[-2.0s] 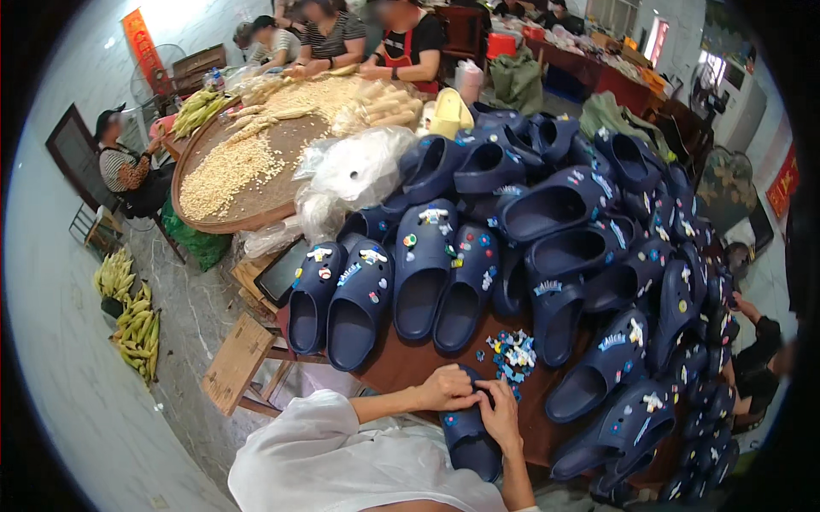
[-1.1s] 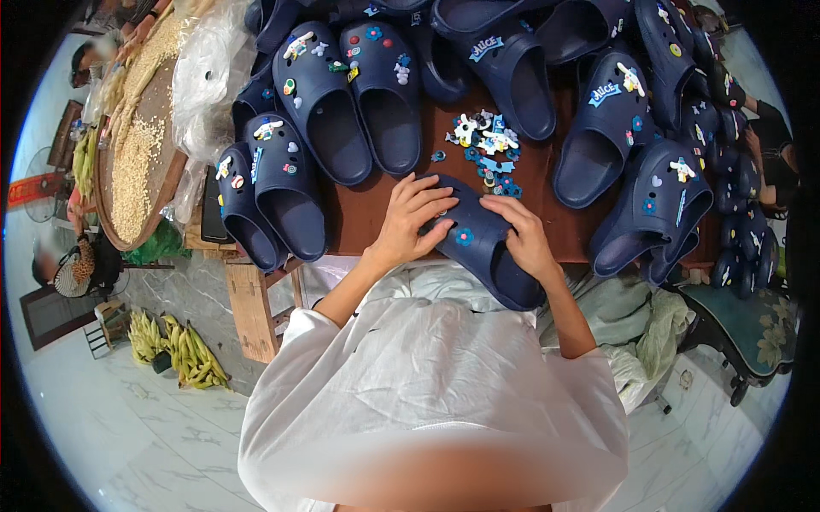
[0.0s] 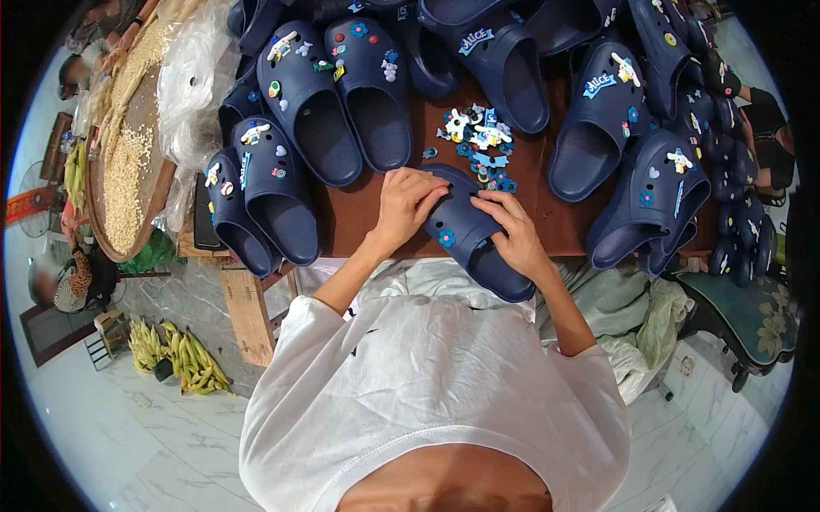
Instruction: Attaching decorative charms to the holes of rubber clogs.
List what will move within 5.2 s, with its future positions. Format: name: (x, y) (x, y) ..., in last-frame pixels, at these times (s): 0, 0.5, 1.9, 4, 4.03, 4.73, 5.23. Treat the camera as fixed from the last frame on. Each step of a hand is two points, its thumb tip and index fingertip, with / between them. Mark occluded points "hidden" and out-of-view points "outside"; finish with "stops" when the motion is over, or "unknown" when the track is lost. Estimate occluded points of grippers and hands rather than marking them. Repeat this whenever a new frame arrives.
navy rubber clog: (474, 234) (462, 230) (476, 235) (627, 90) (625, 93) (580, 115) (580, 115)
navy rubber clog: (594, 120) (594, 120) (594, 120) (601, 222) (596, 224) (485, 239) (470, 232)
left hand: (444, 191)/(445, 183) (462, 153)/(467, 144) (443, 194)/(450, 180) (614, 124)/(633, 82) (611, 126)/(632, 85) (446, 230)/(446, 203) (464, 211)/(465, 193)
right hand: (498, 231)/(475, 200) (459, 267)/(450, 227) (473, 161)/(471, 147) (630, 288)/(622, 250) (627, 286)/(618, 249) (481, 243)/(478, 250) (480, 216)/(495, 204)

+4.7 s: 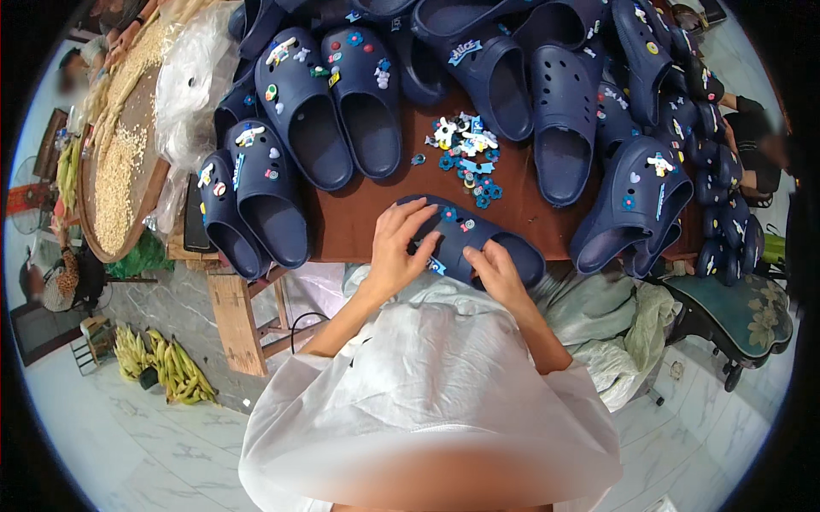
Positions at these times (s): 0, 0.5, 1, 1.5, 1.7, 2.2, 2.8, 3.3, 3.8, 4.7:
navy rubber clog: (470, 243) (455, 236) (455, 238) (455, 238) (455, 237) (460, 235) (457, 241) (455, 241) (459, 242) (454, 235)
left hand: (432, 234)/(432, 207) (450, 216)/(450, 199) (449, 215)/(449, 206) (443, 214)/(452, 206) (447, 209)/(455, 199) (456, 196)/(460, 186) (457, 171)/(464, 158) (404, 212)/(402, 194) (405, 202)/(401, 191) (431, 259)/(435, 235)
right hand: (466, 247)/(464, 255) (466, 220)/(480, 209) (455, 222)/(463, 213) (461, 203)/(470, 202) (465, 200)/(473, 197) (469, 205)/(474, 197) (487, 171)/(485, 165) (430, 205)/(434, 181) (415, 210)/(411, 185) (474, 180)/(472, 161)

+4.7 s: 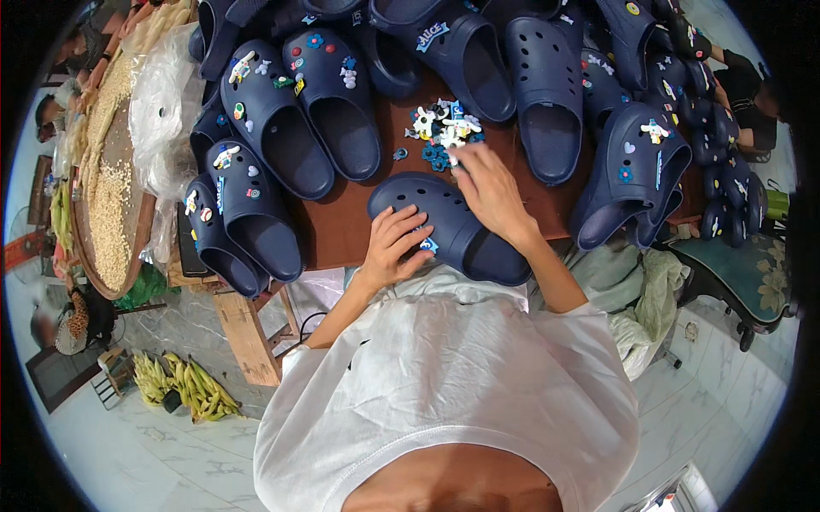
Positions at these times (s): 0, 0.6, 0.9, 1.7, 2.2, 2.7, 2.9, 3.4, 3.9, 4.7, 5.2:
navy rubber clog: (448, 228) (451, 229) (456, 229) (546, 103) (603, 96) stops
navy rubber clog: (628, 173) (628, 173) (628, 173) (628, 173) (628, 173) (627, 176) (628, 183) (484, 206) (456, 221) stops
left hand: (428, 253)/(429, 229) (418, 215)/(420, 212) (428, 159)/(427, 147) (389, 211)/(398, 195) (415, 221)/(428, 210) (421, 221)/(433, 209) (420, 221)/(433, 208) (379, 210)/(382, 191) (429, 218)/(426, 188) (432, 208)/(425, 203) (433, 165)/(430, 154)
right hand: (463, 169)/(458, 149) (460, 194)/(452, 190) (478, 194)/(469, 185) (591, 168)/(597, 146) (625, 142)/(646, 132) (625, 180)/(630, 175) (627, 198)/(634, 196) (498, 259)/(502, 242) (450, 249)/(458, 230) (443, 207)/(440, 192) (430, 223)/(435, 199)

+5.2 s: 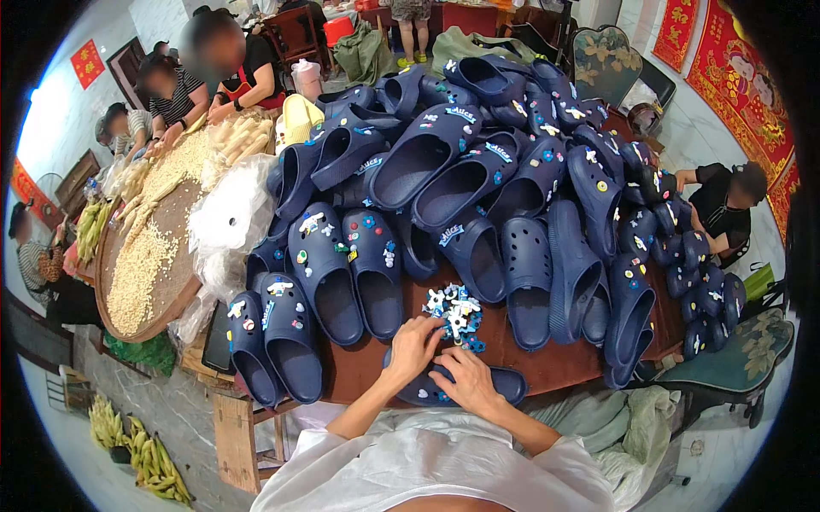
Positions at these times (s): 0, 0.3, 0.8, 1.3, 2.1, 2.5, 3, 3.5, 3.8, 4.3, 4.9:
left hand: (440, 334)/(438, 326) (427, 351)/(426, 334) (420, 366)/(419, 362) (425, 362)/(424, 358) (429, 399)/(425, 383) (427, 401)/(426, 383) (427, 398)/(429, 386) (426, 398)/(426, 381) (426, 398)/(427, 378) (425, 376)/(425, 367) (424, 323)/(429, 311)
right hand: (432, 378)/(438, 359) (432, 374)/(437, 358) (431, 373)/(438, 357) (433, 371)/(440, 355) (456, 377)/(457, 364) (445, 404)/(439, 384) (434, 383)/(437, 376) (440, 349)/(443, 330) (437, 376)/(441, 357) (438, 376)/(447, 352) (448, 401)/(462, 380)

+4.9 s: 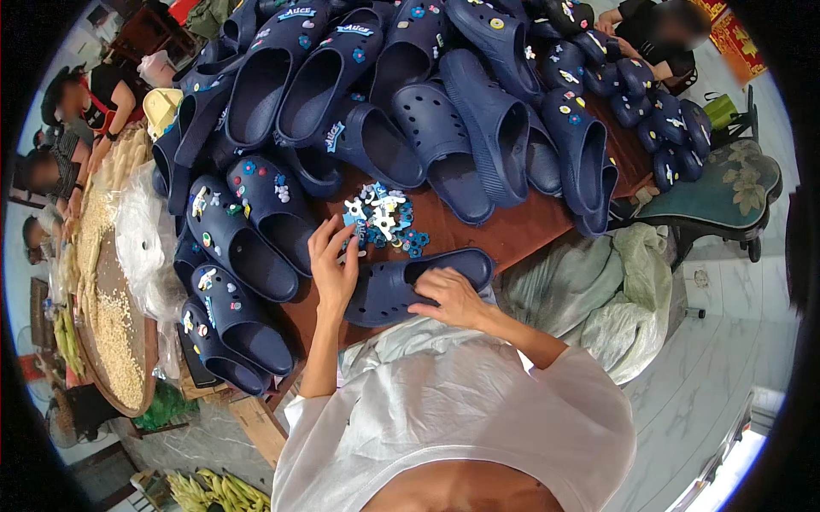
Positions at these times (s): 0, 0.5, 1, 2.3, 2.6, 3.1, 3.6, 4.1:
navy rubber clog: (414, 287) (472, 237) (572, 140) (545, 143) (546, 157) stops
left hand: (351, 240)/(350, 225) (353, 261)/(358, 251) (392, 273)/(393, 260) (398, 253)/(367, 227) (395, 256)/(365, 230) (396, 253)/(370, 226) (415, 245)/(372, 213) (417, 232)/(381, 205)
right hand: (413, 311)/(417, 284) (506, 277)/(510, 258) (574, 160)/(581, 145) (549, 209)/(566, 197) (458, 261)/(461, 239) (409, 243)/(406, 213) (407, 218)/(411, 199) (535, 220)/(537, 217)

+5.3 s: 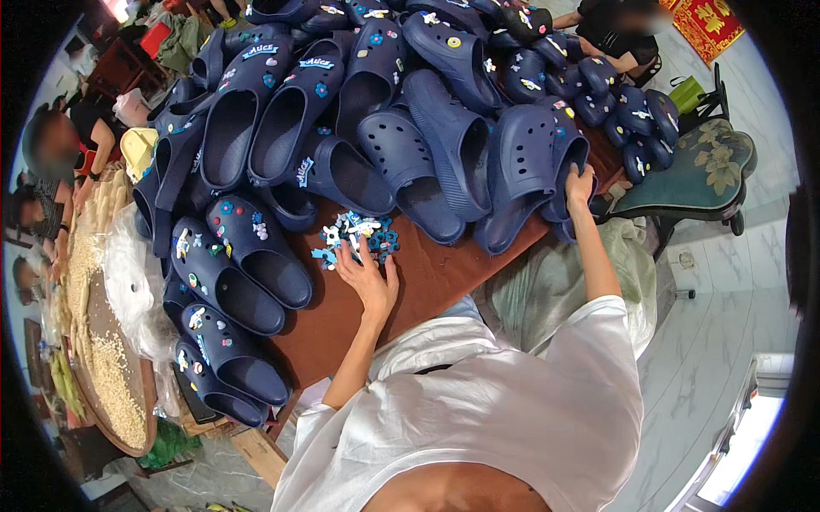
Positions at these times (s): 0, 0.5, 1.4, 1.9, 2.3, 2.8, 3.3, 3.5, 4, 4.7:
navy rubber clog with colorful charms: (568, 154) (596, 169) (387, 339) (377, 348) (374, 341) (377, 336) stops
navy rubber clog with white and yellow charms: (565, 211) (584, 218) (428, 261) (393, 282) (389, 279) (398, 274) (389, 277) (385, 277) (407, 273) (402, 276)
left hand: (387, 258)/(361, 236) (386, 259)/(359, 237) (297, 327)/(290, 311) (327, 308)/(323, 295) (327, 298)/(324, 289) (329, 294)/(328, 289) (357, 267)/(353, 256) (379, 268)/(371, 249) (372, 257)/(365, 234) (368, 253)/(361, 245)
right hand: (571, 162)/(577, 164) (603, 189)/(613, 191) (448, 320)/(425, 305) (404, 324)/(388, 313) (399, 339)/(379, 303) (416, 290)/(400, 280) (399, 301)/(391, 285) (402, 263)/(403, 249) (378, 245)/(386, 237) (377, 247)/(381, 237)

